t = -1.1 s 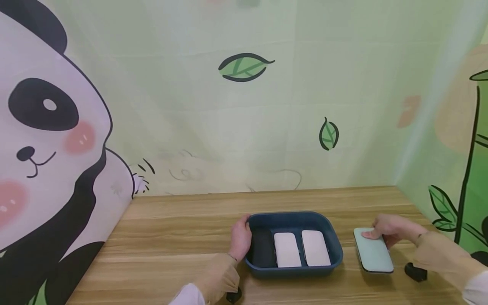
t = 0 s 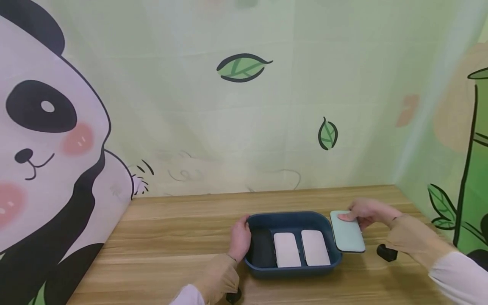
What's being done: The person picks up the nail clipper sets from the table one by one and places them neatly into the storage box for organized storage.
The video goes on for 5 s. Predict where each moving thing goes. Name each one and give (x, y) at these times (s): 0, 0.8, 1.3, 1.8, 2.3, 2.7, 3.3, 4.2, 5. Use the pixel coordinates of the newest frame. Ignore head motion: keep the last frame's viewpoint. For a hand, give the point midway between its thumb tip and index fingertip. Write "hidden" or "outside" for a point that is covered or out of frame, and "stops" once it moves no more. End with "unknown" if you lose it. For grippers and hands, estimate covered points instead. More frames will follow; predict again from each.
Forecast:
mint green nail clipper case: (347, 231) (326, 227) (315, 226) (304, 227) (298, 228) (294, 231) (290, 235) (288, 244) (288, 246)
right hand: (330, 215) (312, 208) (302, 208) (292, 210) (286, 210) (283, 212) (280, 216) (277, 224) (277, 228)

